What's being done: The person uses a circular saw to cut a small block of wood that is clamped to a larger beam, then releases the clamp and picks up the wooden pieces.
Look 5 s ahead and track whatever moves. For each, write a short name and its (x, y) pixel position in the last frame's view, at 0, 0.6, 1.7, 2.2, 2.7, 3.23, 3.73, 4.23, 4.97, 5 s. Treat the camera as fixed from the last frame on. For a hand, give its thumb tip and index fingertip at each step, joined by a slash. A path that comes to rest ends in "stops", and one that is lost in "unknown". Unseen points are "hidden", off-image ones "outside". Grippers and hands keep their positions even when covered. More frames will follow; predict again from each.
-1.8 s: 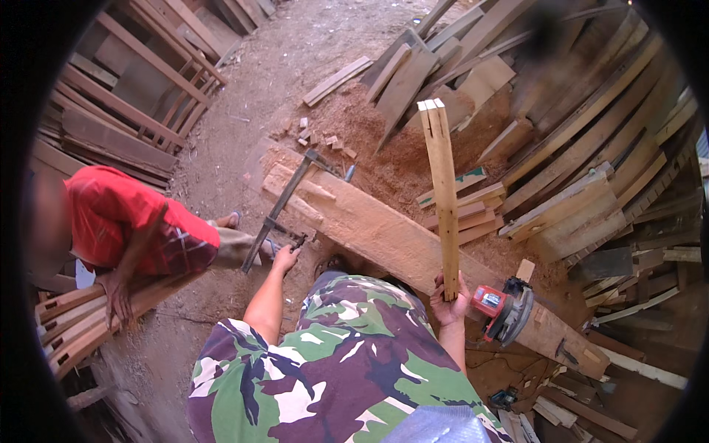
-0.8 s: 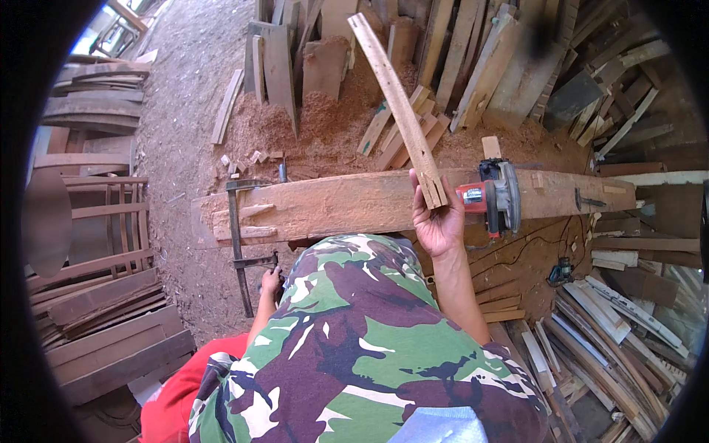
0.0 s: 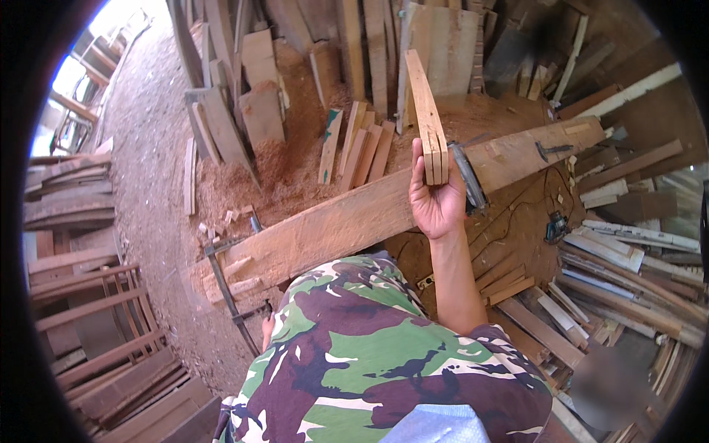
pale curved wooden slat with slotted ends: (425, 111) (538, 154) (538, 177) (543, 171) (543, 175) (495, 267) (466, 295) (442, 289) (496, 254) (483, 248)
metal bar clamp: (229, 301) (221, 284) (221, 285) (221, 289) (224, 292) (234, 306) (221, 291) (219, 286) (231, 299) (231, 309)
left hand: (273, 308)/(273, 315) (270, 283)/(274, 291) (272, 284)/(276, 291) (276, 287)/(279, 294) (277, 293)/(281, 299) (278, 313)/(282, 316) (267, 304)/(270, 310) (265, 299)/(267, 305) (277, 310)/(281, 315) (282, 311)/(286, 316)
right hand: (450, 152)/(430, 137) (500, 168)/(510, 161) (508, 212)/(483, 201) (505, 215)/(487, 206) (522, 209)/(497, 200) (488, 263)/(489, 263) (467, 292)/(462, 297) (444, 289)/(440, 292) (471, 271)/(475, 271) (476, 273)/(473, 272)

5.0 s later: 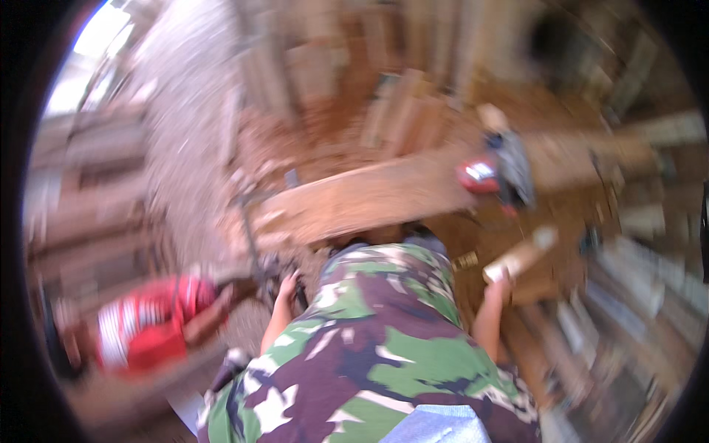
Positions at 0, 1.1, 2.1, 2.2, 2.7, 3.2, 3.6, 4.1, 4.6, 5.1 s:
pale curved wooden slat with slotted ends: (521, 255) (479, 276) hidden hidden hidden hidden hidden hidden hidden hidden
reddish-brown curved wooden slat: (403, 124) (403, 124) (403, 124) (403, 124) (412, 125) (388, 132) (278, 144) (246, 285) (274, 266) (281, 261)
metal bar clamp: (254, 253) (251, 250) (254, 261) (251, 262) (248, 269) (256, 262) (271, 247) stops
left hand: (307, 265)/(309, 270) (297, 261)/(302, 268) (301, 280)/(304, 288) (299, 283)/(302, 291) (299, 289)/(302, 298) (306, 278)/(308, 290) (314, 266)/(315, 273) (314, 261)/(314, 262) stops
right hand: (507, 277)/(504, 275) (486, 282)/(476, 279) (533, 90)/(538, 80) (484, 78)/(485, 71) (430, 119)/(436, 106) (395, 124)/(406, 115) (360, 89)/(371, 77) (287, 241)/(291, 225) (295, 254)/(292, 238) (297, 254)/(299, 239)

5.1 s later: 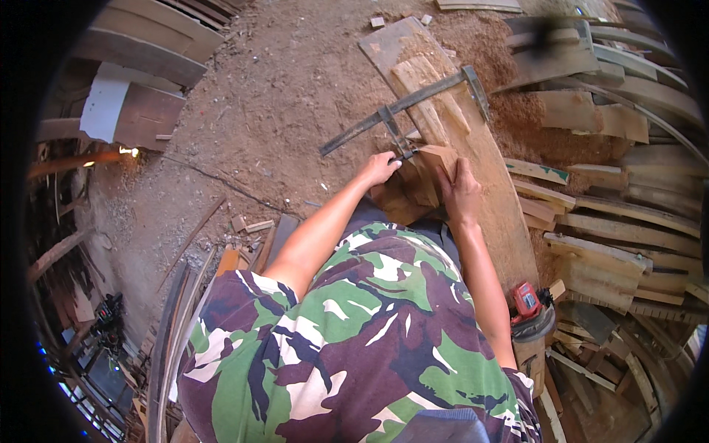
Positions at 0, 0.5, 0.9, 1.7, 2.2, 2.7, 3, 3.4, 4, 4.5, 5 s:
reddish-brown curved wooden slat: (439, 163) (435, 156) (433, 154) (427, 147) (429, 147) (429, 144) (435, 154) stops
metal bar clamp: (397, 107) (396, 109) (397, 109) (397, 109) (401, 109) (400, 106) (400, 107) (396, 106) (409, 99) (397, 105) (400, 109)
left hand: (400, 163)/(394, 161) (403, 163)/(397, 161) (403, 166)/(396, 163) (404, 168)/(397, 165) (407, 164)/(402, 164) (405, 161)/(400, 159) (406, 162)/(400, 160) (396, 162)/(384, 159) (383, 118)/(376, 121) (382, 119)/(374, 127) (385, 122)/(376, 129)
right hand: (438, 169)/(455, 165) (434, 162)/(452, 153) (434, 160)/(449, 145) (425, 136)/(442, 136) (425, 135)/(439, 134) (422, 136)/(440, 128) (452, 158)/(463, 157) (402, 157)/(389, 161) (399, 156)/(388, 160) (366, 161)/(382, 164) (366, 163)/(373, 173)

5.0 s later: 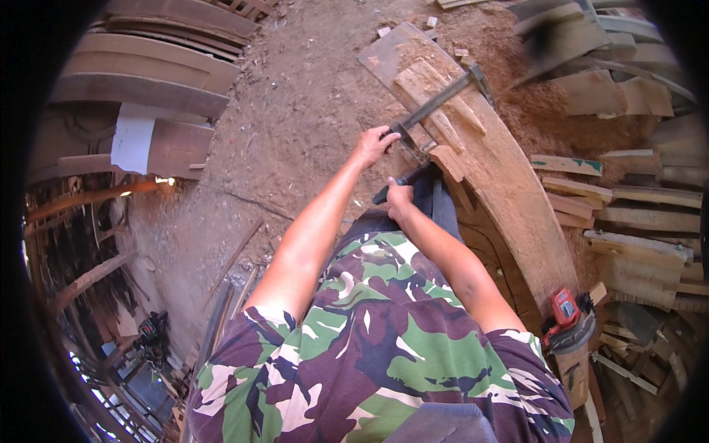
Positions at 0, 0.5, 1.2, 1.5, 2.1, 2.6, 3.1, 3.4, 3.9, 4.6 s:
metal bar clamp: (414, 119) (418, 125) (419, 125) (419, 125) (412, 123) (413, 126) (421, 123) (406, 130) (421, 135) (418, 138)
left hand: (399, 134)/(392, 143) (404, 141)/(395, 150) (404, 141)/(395, 149) (404, 141)/(395, 149) (389, 143)/(390, 149) (393, 179)/(390, 164) (403, 157)/(411, 142) (401, 200)/(395, 189) (409, 199)/(407, 192) (414, 206)/(416, 205)
right hand: (389, 178)/(398, 187) (389, 186)/(404, 192) (391, 187)/(398, 187) (393, 180)/(395, 184) (387, 179)/(387, 186) (388, 180)/(385, 183) (392, 186)/(390, 184) (432, 193)/(450, 186) (453, 178)/(469, 167) (422, 88)/(423, 61)

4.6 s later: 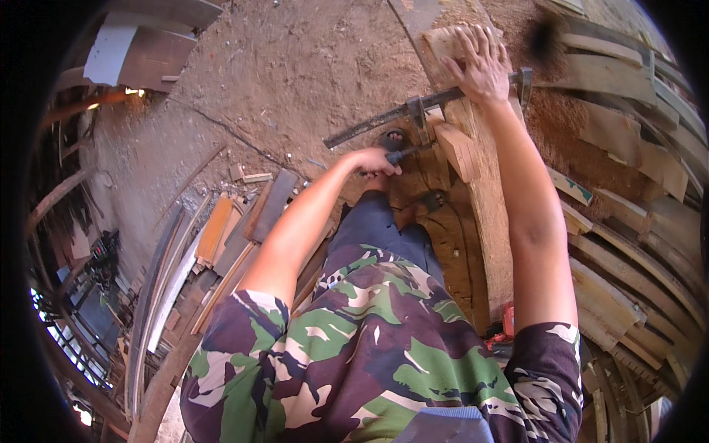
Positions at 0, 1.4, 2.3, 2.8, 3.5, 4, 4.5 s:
metal bar clamp: (421, 104) (413, 107) (408, 77) (413, 56) (415, 70) stops
red and grey circular saw: (504, 329) (504, 329) (504, 329) (517, 323) (507, 287) (447, 255) (445, 235)
left hand: (394, 175)/(396, 174) (389, 181)/(396, 176) (468, 166)/(441, 120) (447, 144)/(434, 97) (409, 212)/(408, 180) (405, 191)/(399, 151) (403, 167)/(396, 133)
right hand: (447, 56)/(461, 27) (448, 55)/(458, 25) (520, 225)/(531, 207) (512, 327)/(522, 341) (493, 322)/(500, 319) (442, 310)/(456, 297) (438, 289)/(455, 274)

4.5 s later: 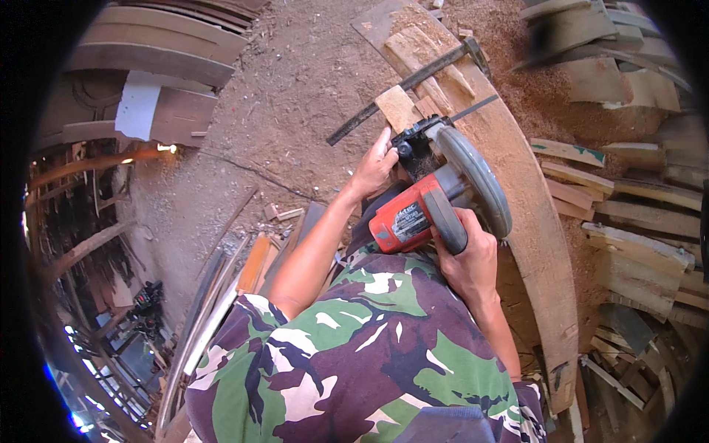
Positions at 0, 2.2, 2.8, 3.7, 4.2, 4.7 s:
red and grey circular saw: (441, 192) (420, 182) (415, 178) (407, 165) (403, 157) (395, 144)
left hand: (397, 150)/(387, 126) (377, 138)/(379, 119) (368, 132)/(365, 112) (357, 119)/(360, 105) (359, 113)/(359, 97) (349, 101)/(353, 88)
right hand: (437, 233)/(449, 213) (429, 228)/(430, 213) (420, 226)/(423, 208) (404, 211)/(414, 195) (399, 205)/(408, 186) (387, 185)/(391, 162)

